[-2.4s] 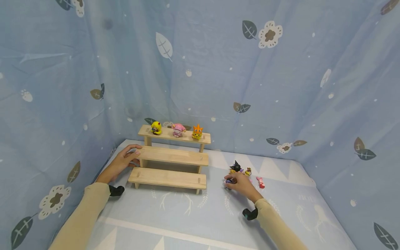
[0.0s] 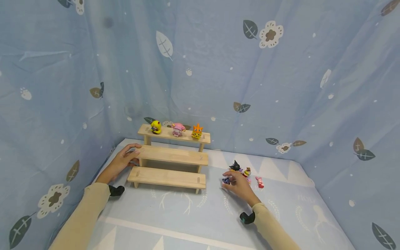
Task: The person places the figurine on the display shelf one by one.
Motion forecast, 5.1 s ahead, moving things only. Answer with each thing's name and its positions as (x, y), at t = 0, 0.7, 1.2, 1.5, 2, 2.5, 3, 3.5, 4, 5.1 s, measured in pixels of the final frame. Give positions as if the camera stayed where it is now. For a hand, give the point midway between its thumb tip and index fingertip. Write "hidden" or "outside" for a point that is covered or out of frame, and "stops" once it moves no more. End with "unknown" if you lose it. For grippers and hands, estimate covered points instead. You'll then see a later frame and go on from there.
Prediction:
small blue-purple figurine: (226, 181) (229, 178) (223, 173) (210, 182) (210, 182) (220, 179) (219, 181) (220, 181) (221, 178) (220, 164)
right hand: (221, 181) (224, 178) (222, 173) (216, 177) (205, 183) (215, 179) (219, 182) (217, 183) (217, 179) (215, 164)

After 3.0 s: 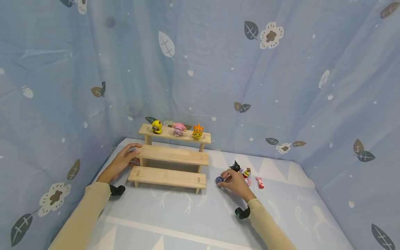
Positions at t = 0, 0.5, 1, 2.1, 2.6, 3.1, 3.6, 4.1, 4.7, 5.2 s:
small blue-purple figurine: (219, 181) (220, 181) (221, 178) (220, 164) (209, 160) (197, 158) (184, 155) (170, 153) (159, 150) (154, 149)
right hand: (219, 182) (217, 183) (217, 179) (216, 164) (205, 160) (193, 158) (179, 155) (166, 154) (155, 151) (149, 149)

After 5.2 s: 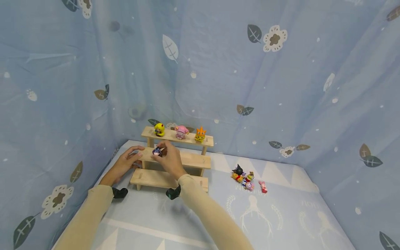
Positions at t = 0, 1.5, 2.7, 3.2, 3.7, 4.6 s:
right hand: (152, 152) (151, 152) (207, 160) (232, 163) (247, 169) (244, 169)

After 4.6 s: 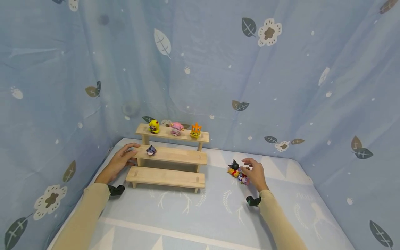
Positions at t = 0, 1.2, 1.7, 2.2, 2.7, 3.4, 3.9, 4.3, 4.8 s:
black-eared purple Kuromi figurine: (234, 165) (234, 164) (235, 164) (235, 159) (233, 158) (230, 157) (225, 157) (221, 156) (213, 156)
right hand: (240, 165) (229, 166) (230, 165) (231, 159) (230, 157) (226, 157) (222, 157) (218, 156) (210, 155)

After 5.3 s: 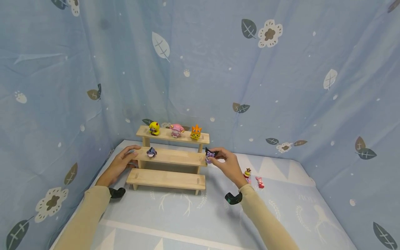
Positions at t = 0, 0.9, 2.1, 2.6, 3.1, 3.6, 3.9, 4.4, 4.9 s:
black-eared purple Kuromi figurine: (210, 156) (195, 154) (175, 152) stops
right hand: (207, 155) (193, 152) (173, 151) (171, 150) (173, 151) (191, 152) (209, 156) (236, 162) (252, 166)

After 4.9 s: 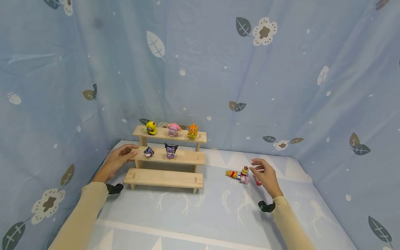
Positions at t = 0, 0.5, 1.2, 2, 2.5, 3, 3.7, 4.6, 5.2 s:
yellow and brown striped figurine: (245, 171) (245, 171) (246, 172) (246, 171) (247, 170) (247, 170) (247, 169) (242, 164) (234, 162)
right hand: (249, 164) (246, 167) (244, 171) (242, 171) (243, 169) (242, 171) (245, 166) (241, 162) (233, 161)

